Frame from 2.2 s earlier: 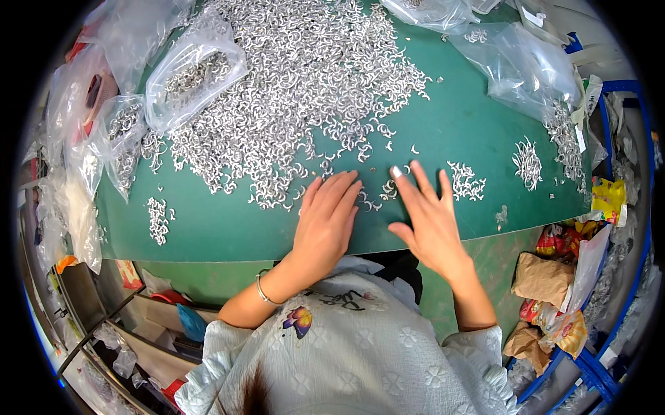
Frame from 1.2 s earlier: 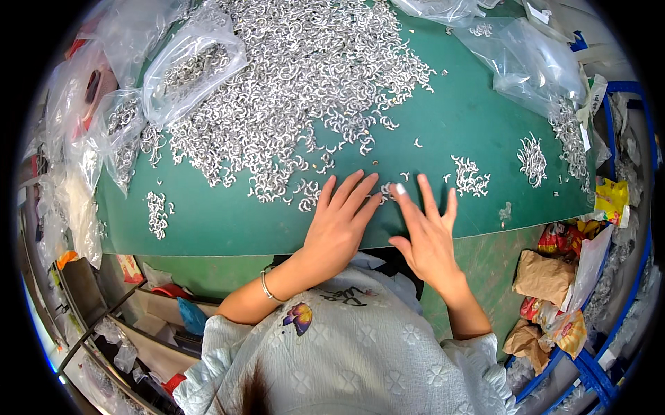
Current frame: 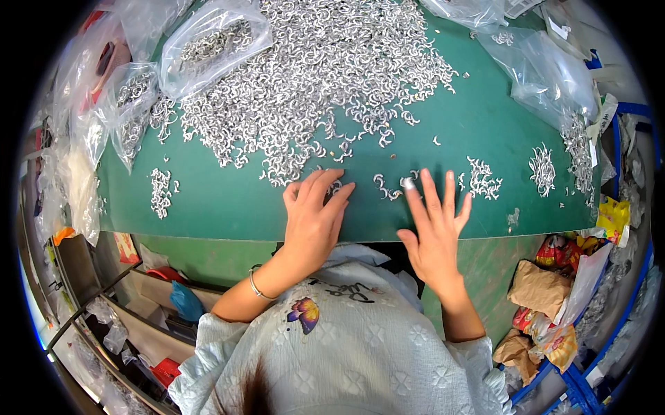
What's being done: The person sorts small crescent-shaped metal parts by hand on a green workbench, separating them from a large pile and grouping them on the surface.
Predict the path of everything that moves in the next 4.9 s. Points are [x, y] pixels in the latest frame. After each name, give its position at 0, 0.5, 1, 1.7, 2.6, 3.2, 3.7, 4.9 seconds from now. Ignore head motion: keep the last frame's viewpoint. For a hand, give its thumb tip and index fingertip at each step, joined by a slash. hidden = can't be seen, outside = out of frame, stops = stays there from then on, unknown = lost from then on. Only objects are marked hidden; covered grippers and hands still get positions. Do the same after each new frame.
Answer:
left hand: [342, 207]/[352, 185] [364, 216]/[384, 196] [375, 218]/[395, 196] [331, 202]/[338, 179] [318, 215]/[319, 199] [337, 217]/[346, 197] [343, 210]/[363, 189] [328, 210]/[326, 185]
right hand: [396, 226]/[416, 180] [395, 244]/[424, 195] [414, 250]/[443, 209] [392, 227]/[419, 178] [355, 246]/[362, 202] [353, 227]/[350, 187] [369, 249]/[368, 212] [411, 230]/[421, 187]

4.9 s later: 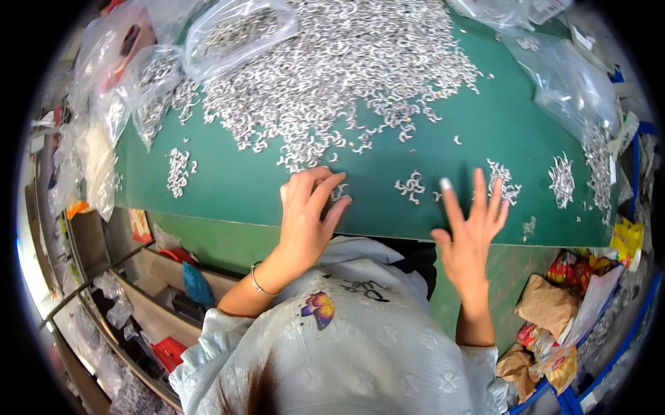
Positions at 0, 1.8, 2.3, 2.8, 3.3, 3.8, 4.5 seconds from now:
left hand: [344, 202]/[343, 175] [336, 221]/[323, 188] [335, 219]/[318, 186] [336, 225]/[322, 193] [337, 225]/[323, 197] [344, 231]/[331, 202] [360, 212]/[368, 198]
right hand: [425, 229]/[439, 186] [426, 243]/[438, 209] [352, 230]/[347, 192] [347, 243]/[343, 204] [352, 244]/[345, 208] [363, 238]/[354, 204] [435, 245]/[446, 215]

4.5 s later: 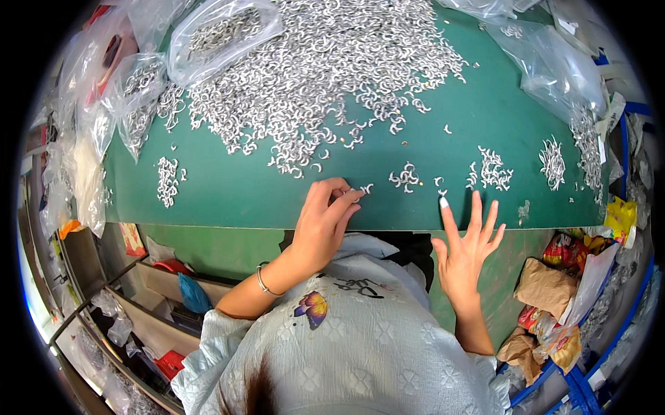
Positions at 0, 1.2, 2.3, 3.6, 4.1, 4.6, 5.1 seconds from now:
small bunch of silver crescent-shaped metal parts: [405, 177] [393, 181] [352, 198] [186, 181] stops
left hand: [355, 207]/[362, 193] [372, 199]/[380, 171] [338, 234]/[356, 226] [311, 197]/[339, 194] [309, 240]/[330, 229] [307, 183]/[309, 154] [292, 134]/[303, 95]
right hand: [431, 236]/[441, 205] [391, 225]/[419, 168] [350, 237]/[354, 180] [207, 184]/[183, 155] [364, 142]/[345, 122] [341, 179]/[322, 142] [323, 158]/[312, 108]

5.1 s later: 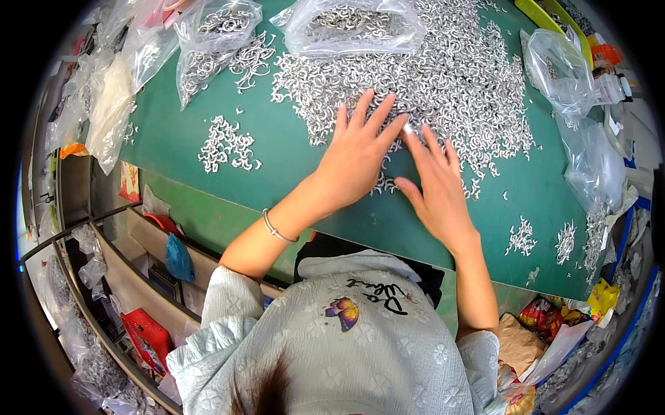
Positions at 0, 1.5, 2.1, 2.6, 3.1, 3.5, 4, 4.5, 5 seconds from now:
left hand: [373, 148]/[400, 118] [366, 224]/[387, 202] [374, 209]/[391, 184] [390, 236]/[404, 212] [387, 239]/[400, 217] [384, 229]/[399, 209] [385, 229]/[400, 209] [374, 230]/[394, 212] [324, 197]/[339, 179]
right hand: [397, 183]/[408, 136] [404, 241]/[413, 201] [407, 252]/[424, 212] [430, 219]/[450, 180] [395, 236]/[409, 185] [403, 238]/[418, 189] [393, 241]/[415, 191] [402, 222]/[427, 173] [380, 235]/[389, 183]

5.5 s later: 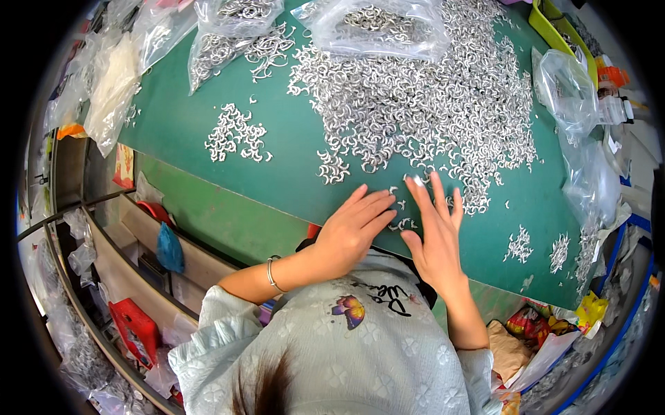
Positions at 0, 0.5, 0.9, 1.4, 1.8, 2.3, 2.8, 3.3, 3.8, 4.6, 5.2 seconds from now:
left hand: [371, 225]/[391, 210] [364, 212]/[380, 191] [356, 196]/[373, 176] [363, 201]/[385, 181] [359, 214]/[383, 192] [383, 236]/[412, 215] [384, 240]/[417, 223] [388, 248]/[417, 237] [403, 229]/[428, 221] [398, 218]/[422, 204] [391, 232]/[409, 223]
right hand: [397, 230]/[414, 182] [380, 233]/[400, 179] [378, 228]/[397, 177] [386, 231]/[400, 184] [401, 234]/[413, 188] [416, 225]/[431, 185] [425, 228]/[454, 185] [411, 228]/[442, 181] [437, 227]/[456, 190] [448, 234]/[469, 204] [427, 260]/[455, 223]

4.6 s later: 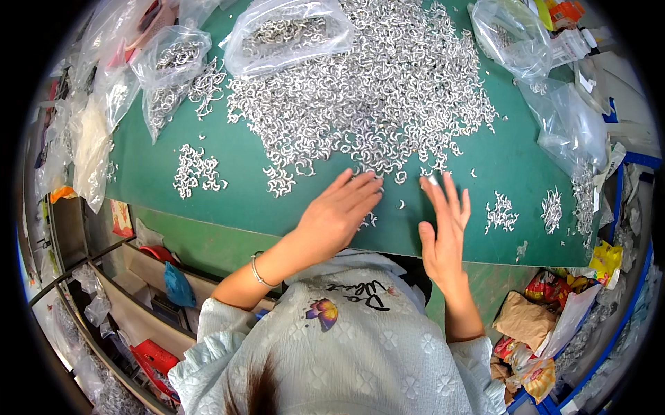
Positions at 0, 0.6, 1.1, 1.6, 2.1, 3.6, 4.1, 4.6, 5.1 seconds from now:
small bunch of silver crescent-shaped metal parts: [368, 220] [368, 218] [376, 225] [378, 219] [403, 218] [433, 210] hidden hidden hidden
left hand: [359, 213]/[378, 194] [354, 229]/[367, 216] [362, 244]/[385, 230] [338, 230]/[345, 213] [347, 229]/[358, 215] [359, 212]/[370, 198] stops
right hand: [413, 218]/[427, 181] [402, 248]/[420, 205] [389, 263]/[407, 218] [351, 274]/[349, 228] [357, 267]/[366, 224] [398, 248]/[426, 203] [391, 245]/[423, 198] [413, 238]/[451, 194] [429, 217]/[474, 182]

